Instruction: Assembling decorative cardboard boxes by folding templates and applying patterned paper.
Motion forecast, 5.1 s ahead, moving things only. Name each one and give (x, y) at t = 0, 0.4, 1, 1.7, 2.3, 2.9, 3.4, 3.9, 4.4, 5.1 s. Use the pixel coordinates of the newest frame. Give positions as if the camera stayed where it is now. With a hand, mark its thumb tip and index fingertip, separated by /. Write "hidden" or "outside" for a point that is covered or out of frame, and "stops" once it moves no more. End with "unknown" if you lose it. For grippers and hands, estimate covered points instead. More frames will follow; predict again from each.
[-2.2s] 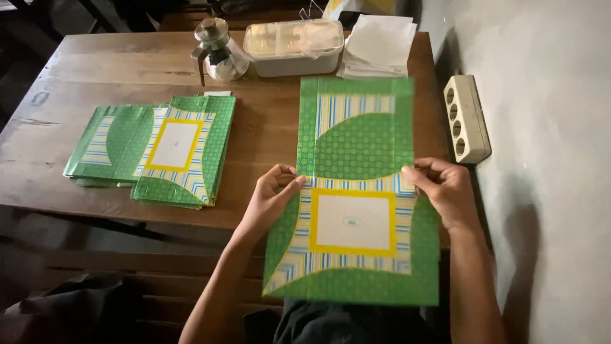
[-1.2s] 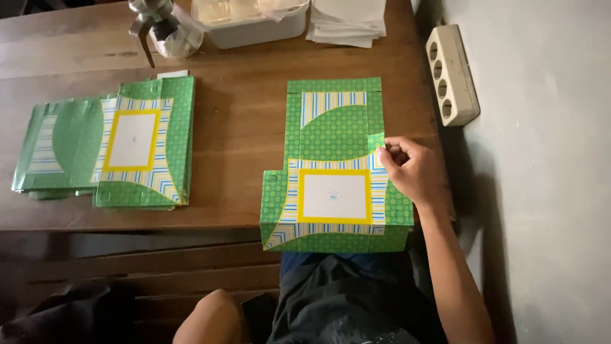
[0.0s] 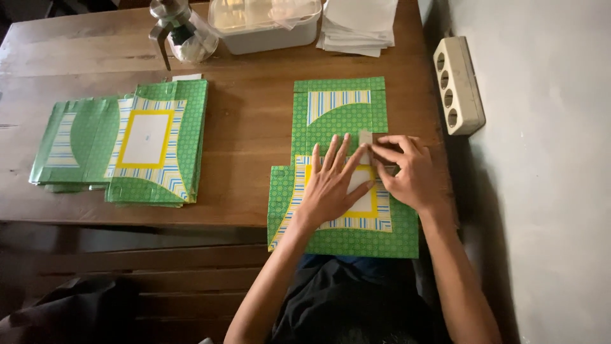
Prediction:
left hand: (373, 185)/(365, 144) (374, 185)/(363, 147) (375, 184)/(363, 148) (374, 184)/(362, 148) (375, 185)/(363, 149) (374, 185)/(361, 149) (374, 185)/(364, 149) (376, 184)/(363, 149) (334, 168)/(318, 146) (315, 164)/(292, 141)
right hand: (376, 161)/(369, 146) (371, 155)/(375, 124) (365, 135)/(371, 110) (368, 164)/(371, 132) (369, 135)/(377, 111) (371, 155)/(381, 129) (368, 139)/(380, 113) (367, 146)/(378, 120) (370, 158)/(365, 131) (369, 162)/(351, 136)

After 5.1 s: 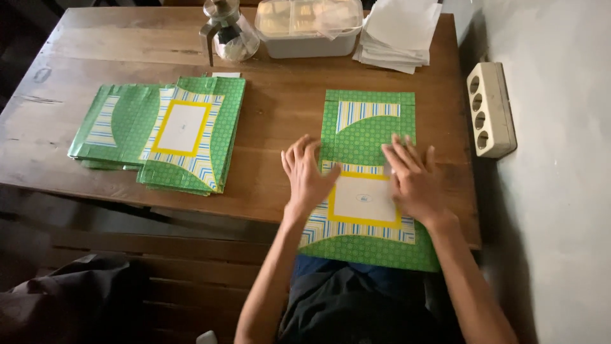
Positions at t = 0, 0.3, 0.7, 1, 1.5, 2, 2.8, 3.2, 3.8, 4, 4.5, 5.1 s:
left hand: (340, 170)/(321, 145) (336, 121)/(323, 101) (335, 95)/(327, 88) (336, 85)/(330, 76) (332, 122)/(336, 111) (327, 145)/(312, 122) (362, 197)/(348, 150) (359, 199)/(347, 155) (338, 175)/(338, 153) (334, 153)/(341, 139) (338, 162)/(344, 132) (343, 140)/(339, 121)
right hand: (395, 175)/(380, 148) (378, 174)/(362, 151) (378, 174)/(362, 151) (380, 174)/(363, 150) (379, 174)/(364, 151) (378, 173)/(364, 151) (363, 174)/(346, 156) (352, 169)/(344, 155) stops

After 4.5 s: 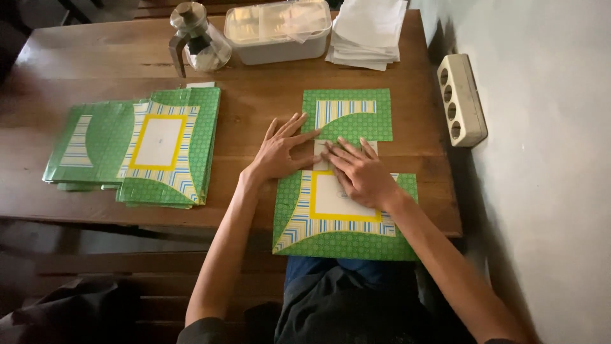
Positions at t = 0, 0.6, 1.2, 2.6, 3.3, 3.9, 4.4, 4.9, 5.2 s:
left hand: (318, 163)/(321, 132) (322, 140)/(316, 122) (321, 166)/(314, 124) (319, 172)/(311, 123) (319, 157)/(311, 124) (319, 159)/(315, 125) (320, 158)/(316, 129) (329, 168)/(307, 120) (305, 163)/(301, 149)
right hand: (333, 171)/(322, 156) (334, 172)/(322, 155) (332, 170)/(322, 155) (334, 172)/(323, 154) (332, 171)/(323, 153) (333, 170)/(323, 155) (331, 171)/(324, 155) (382, 158)/(377, 132) (379, 161)/(398, 142)

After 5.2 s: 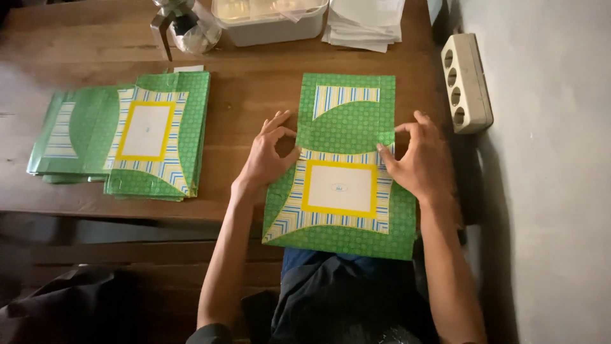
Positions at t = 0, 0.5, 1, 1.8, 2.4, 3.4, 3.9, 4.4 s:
green patterned cardboard box template: (343, 164) (347, 157) (379, 97) (332, 172) (337, 177) stops
left hand: (300, 153)/(296, 138) (294, 132)/(295, 119) (270, 129)/(270, 130) (326, 171)/(327, 164) (368, 206)/(368, 164) (380, 158)/(369, 127) (357, 166)/(344, 126) (362, 176)/(353, 138)
right hand: (378, 150)/(398, 131) (406, 117)/(420, 102) (493, 81)/(491, 78) (384, 166)/(382, 161) (395, 151)/(396, 140) (375, 154)/(384, 162) (369, 163)/(361, 141) (368, 162)/(372, 142)

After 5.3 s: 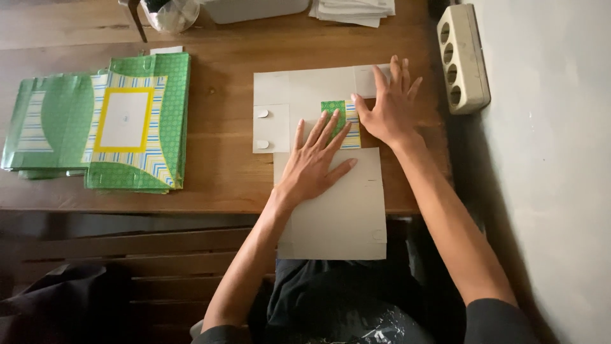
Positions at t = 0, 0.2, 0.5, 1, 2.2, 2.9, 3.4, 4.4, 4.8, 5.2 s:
left hand: (355, 161)/(350, 122) (355, 160)/(351, 121) (354, 162)/(350, 123) (355, 162)/(350, 123) (355, 161)/(350, 122) (354, 161)/(348, 121) (354, 161)/(347, 121) (332, 147)/(328, 115) (297, 160)/(251, 133) (312, 177)/(271, 124)
right hand: (353, 98)/(372, 70) (354, 107)/(373, 78) (356, 133)/(374, 101) (354, 121)/(370, 91) (355, 137)/(370, 102) (351, 116)/(369, 85) (354, 132)/(372, 101) (355, 137)/(347, 106) (350, 148)/(330, 123) (341, 144)/(330, 121)

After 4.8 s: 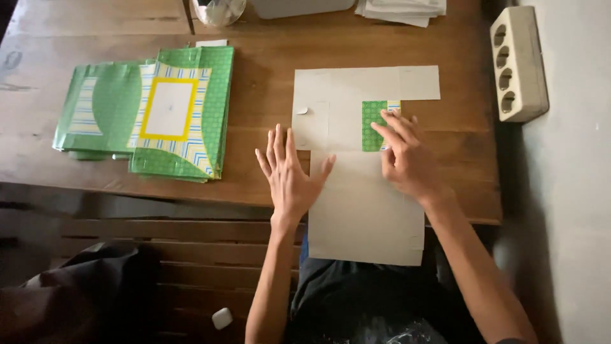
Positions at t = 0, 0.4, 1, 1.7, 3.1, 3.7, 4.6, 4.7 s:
left hand: (335, 160)/(291, 130) (350, 179)/(315, 122) (343, 177)/(344, 139) (327, 154)/(333, 137) (337, 127)/(339, 94) (342, 147)/(336, 98) (344, 146)/(335, 97) (345, 156)/(336, 97)
right hand: (388, 151)/(370, 126) (380, 148)/(370, 123) (369, 153)/(354, 131) (377, 157)/(356, 132) (378, 148)/(367, 133) (357, 153)/(356, 126) stops

